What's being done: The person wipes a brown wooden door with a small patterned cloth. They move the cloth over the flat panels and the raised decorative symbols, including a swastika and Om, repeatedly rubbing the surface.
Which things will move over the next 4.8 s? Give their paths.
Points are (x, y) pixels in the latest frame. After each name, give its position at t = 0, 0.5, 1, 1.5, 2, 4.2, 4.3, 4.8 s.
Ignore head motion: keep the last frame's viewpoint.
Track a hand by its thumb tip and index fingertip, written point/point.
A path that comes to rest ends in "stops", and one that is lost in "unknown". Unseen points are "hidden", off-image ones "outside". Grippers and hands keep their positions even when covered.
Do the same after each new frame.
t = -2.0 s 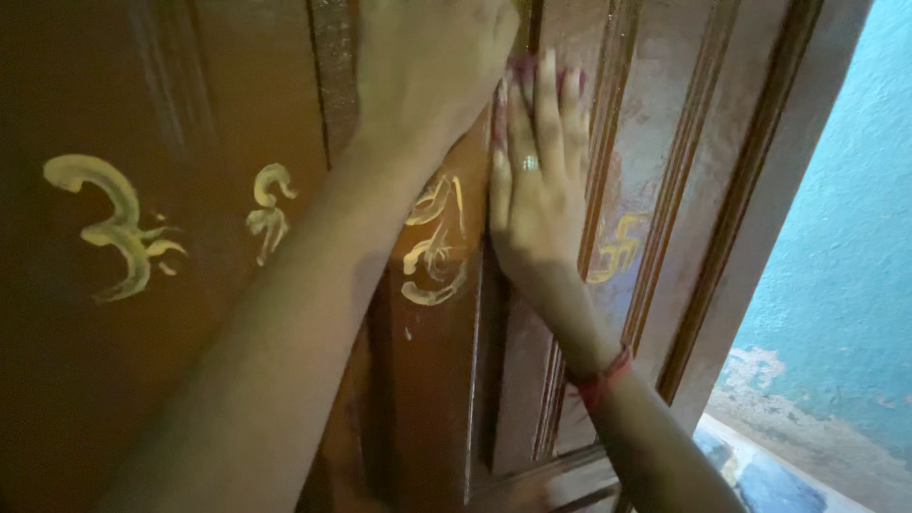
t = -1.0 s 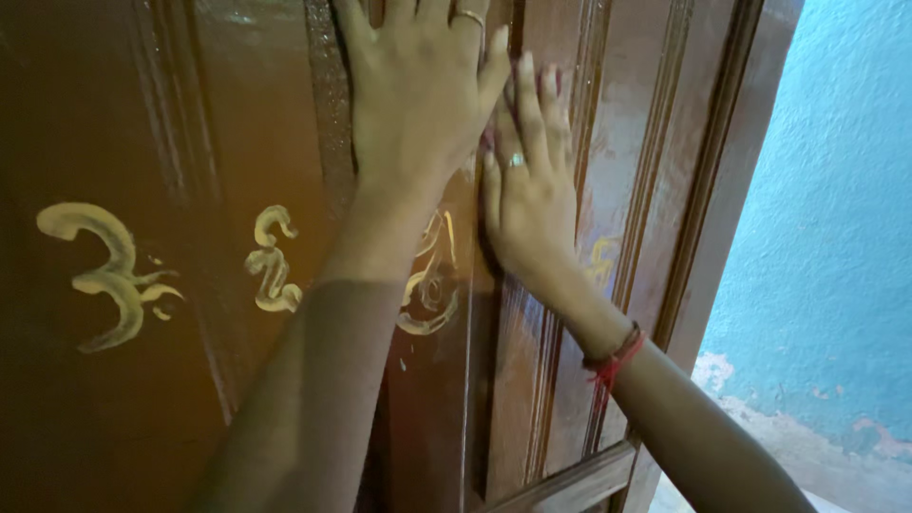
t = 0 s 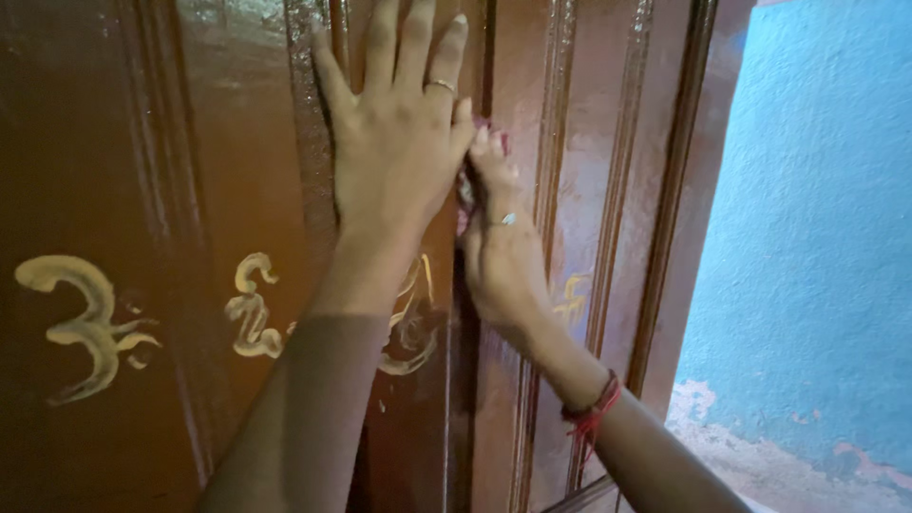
small pink patterned cloth: (482, 168) (479, 177) (474, 171) (478, 178) (487, 131) hidden hidden (478, 251)
left hand: (468, 104)/(452, 17) (466, 93)/(456, 16) (466, 94)/(454, 19) (463, 98)/(453, 22) (458, 89)/(455, 17) (443, 87)/(443, 3) (455, 82)/(444, 5) (443, 94)/(445, 10)
right hand: (491, 226)/(478, 138) (448, 250)/(470, 166) (479, 234)/(461, 174) (476, 239)/(469, 164) (478, 185)/(476, 111) outside (471, 33)/outside (464, 293)/(466, 246)

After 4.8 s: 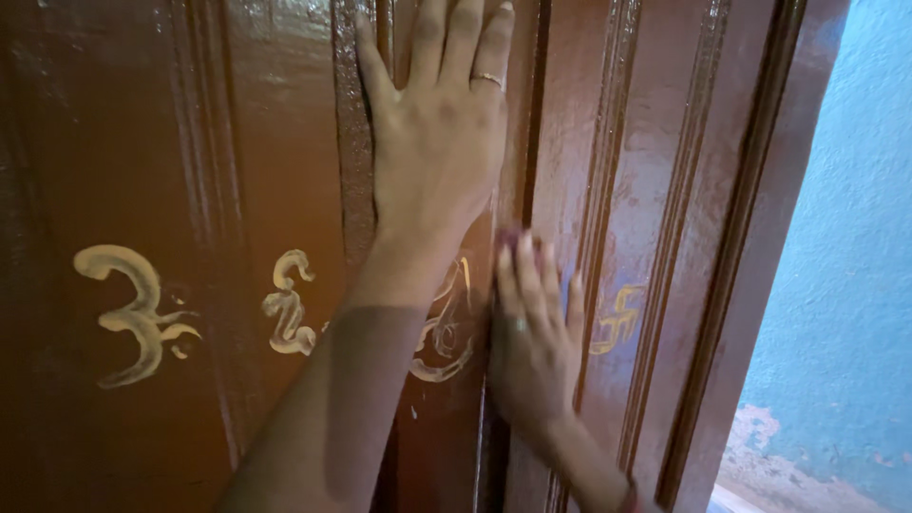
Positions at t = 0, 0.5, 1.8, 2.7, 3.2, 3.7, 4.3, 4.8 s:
small pink patterned cloth: (522, 254) hidden (545, 98) (555, 38) outside (540, 121) outside outside
left hand: (491, 86)/outside (488, 90)/outside (535, 111)/(532, 24) (510, 102)/(518, 24) (514, 108)/(511, 24) (512, 109)/(515, 22) outside outside
right hand: (506, 297)/(509, 248) (524, 94)/(528, 3) (542, 113)/(560, 78) (530, 55)/outside outside (522, 154)/(552, 68) outside unknown

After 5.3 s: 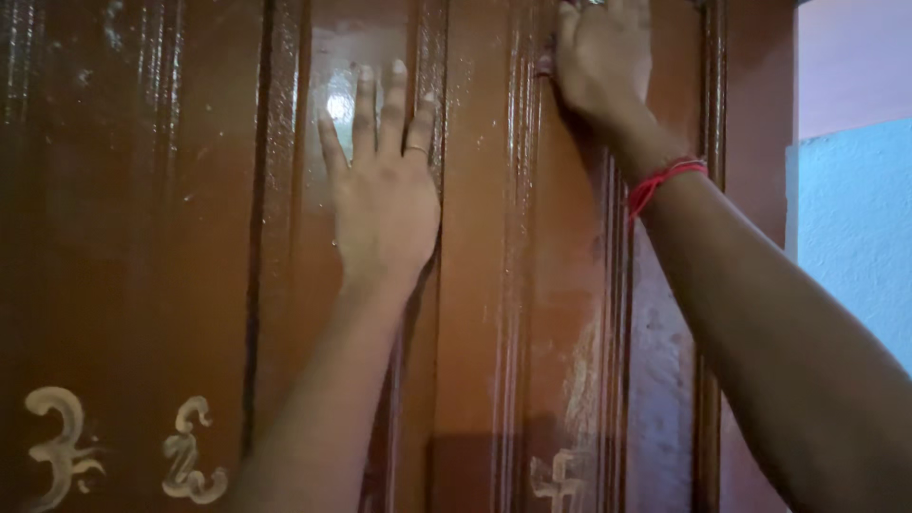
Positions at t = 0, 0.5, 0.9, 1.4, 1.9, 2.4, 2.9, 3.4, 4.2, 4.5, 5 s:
small pink patterned cloth: (553, 57) (500, 180) (498, 237) (514, 81) (540, 67) (499, 414) (600, 96) (591, 403) (626, 216) (625, 272) (610, 57)
left hand: (408, 166)/(426, 96) (398, 193)/(417, 123) (388, 211)/(421, 139) (395, 208)/(405, 136) (381, 215)/(402, 135) (387, 212)/(403, 148) (386, 212)/(401, 145) (390, 208)/(400, 147) (393, 212)/(403, 155) (401, 204)/(403, 154) (380, 224)/(405, 149)
right hand: (566, 6)/(577, 57) (471, 201)/(497, 127) (470, 256)/(495, 182) (519, 48)/(531, 89) (535, 72)/(550, 59) (504, 414)/(470, 350) (588, 97)/(607, 35) (580, 402)/(582, 329) (619, 215)/(638, 147) (617, 261)/(635, 194) (626, 23)/(629, 39)

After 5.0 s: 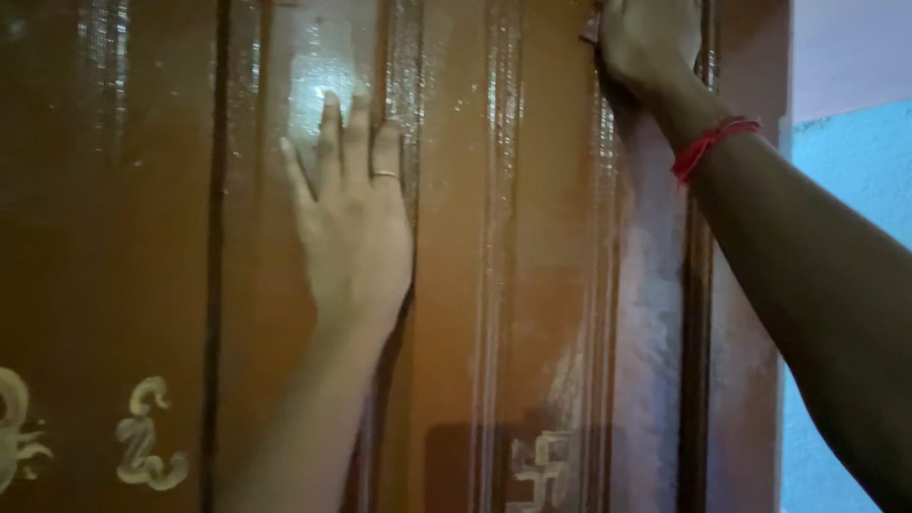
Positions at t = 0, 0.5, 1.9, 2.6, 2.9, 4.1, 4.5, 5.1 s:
small pink patterned cloth: (598, 26) (510, 52) (506, 57) (526, 269) (564, 80) (484, 145) (492, 193) (503, 118)
left hand: (354, 197)/(380, 117) (360, 193)/(380, 115) (370, 188)/(378, 117) (372, 184)/(382, 121) (374, 181)/(381, 118) (407, 165)/(382, 113) (504, 268)/(475, 155) (532, 136)/(483, 68)
right hand: outside/(618, 6) (522, 40)/(538, 28) (507, 11)/(526, 49) (518, 304)/(498, 246) (560, 64)/(568, 19) (475, 173)/(493, 95) (508, 164)/(497, 93) (574, 164)/(587, 102)

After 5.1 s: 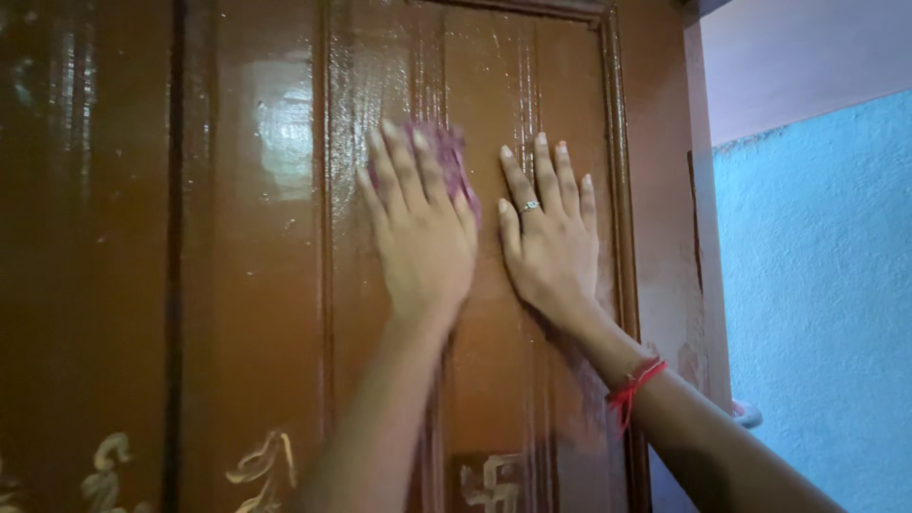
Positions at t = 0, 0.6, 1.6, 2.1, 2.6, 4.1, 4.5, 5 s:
small pink patterned cloth: (433, 168) (433, 77) (442, 237) (429, 165) hidden (498, 292) (499, 260) (476, 267)
left hand: (461, 181)/(410, 127) (432, 55)/(398, 66) (465, 268)/(435, 206) (447, 176)/(411, 122) (405, 58)/(387, 84) (495, 338)/(526, 277) (504, 270)/(506, 210) (390, 242)/(384, 181)
right hand: (503, 203)/(509, 148) (546, 198)/(568, 148) (555, 225)/(573, 174) (556, 224)/(571, 173) (555, 228)/(571, 175) (564, 224)/(568, 177) (510, 241)/(503, 197) (491, 265)/(478, 230)

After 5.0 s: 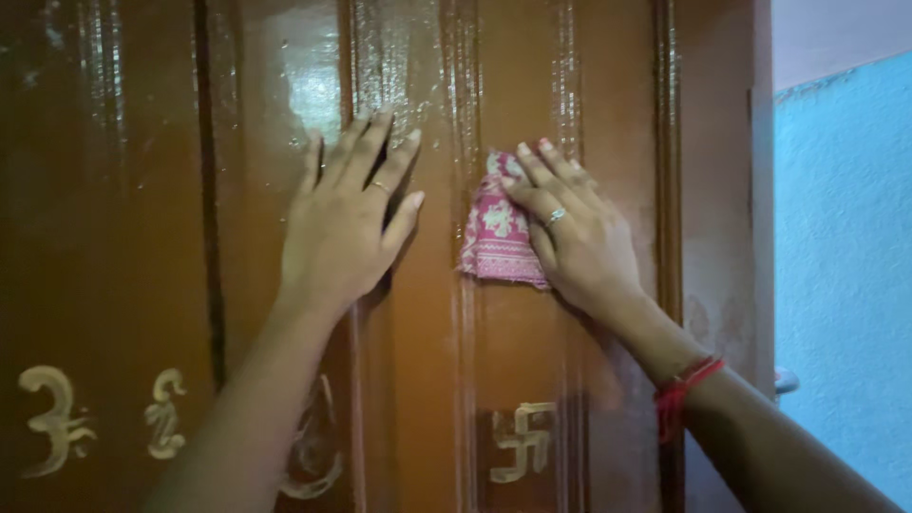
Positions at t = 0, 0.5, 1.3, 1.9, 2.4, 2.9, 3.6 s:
small pink patterned cloth: (509, 221) (474, 202) (536, 79) (482, 95) (505, 95) (507, 102) (468, 134)
right hand: (524, 218)/(510, 182) (469, 227)/(467, 153) (535, 61)/(550, 76) (479, 108)/(474, 61) (488, 124)/(503, 46) (489, 108)/(502, 47) (457, 139)/(459, 69)

